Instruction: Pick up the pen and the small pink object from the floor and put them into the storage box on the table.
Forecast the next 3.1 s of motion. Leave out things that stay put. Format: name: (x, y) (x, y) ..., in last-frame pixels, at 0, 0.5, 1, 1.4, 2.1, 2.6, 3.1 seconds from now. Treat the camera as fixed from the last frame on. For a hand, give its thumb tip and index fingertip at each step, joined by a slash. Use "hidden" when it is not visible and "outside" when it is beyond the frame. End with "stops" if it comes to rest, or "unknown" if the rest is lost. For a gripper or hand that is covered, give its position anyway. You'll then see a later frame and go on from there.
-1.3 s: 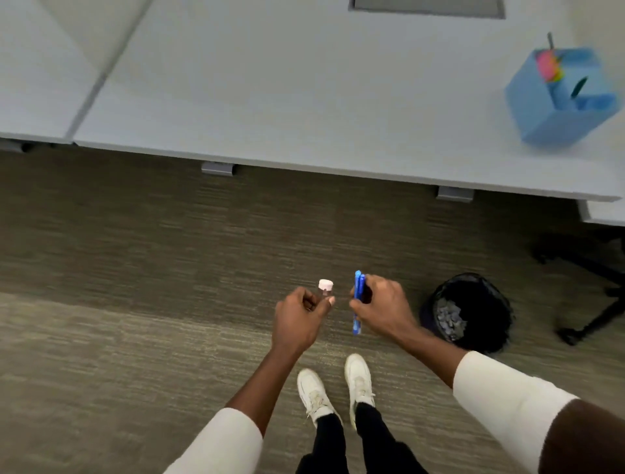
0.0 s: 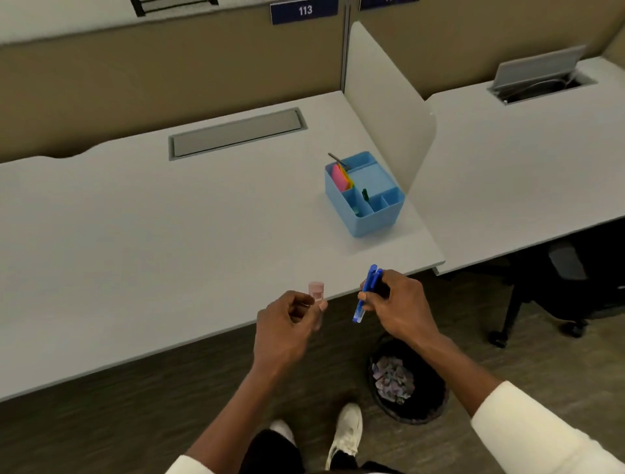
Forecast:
blue pen: (367, 292) (362, 199) (380, 171) (380, 194) (387, 178) stops
small pink-capped bottle: (316, 291) (303, 217) (315, 178) (344, 162) (393, 171) (397, 192) (397, 196)
left hand: (322, 303)/(314, 301) (305, 223)/(299, 222) (317, 185)/(309, 179) (349, 167)/(341, 163) (400, 175)/(386, 164) (401, 197)/(389, 188) (395, 198)/(387, 191)
right hand: (360, 294)/(367, 286) (359, 208)/(373, 204) (377, 185)/(387, 182) (372, 206)/(383, 200) (399, 205)/(407, 192) stops

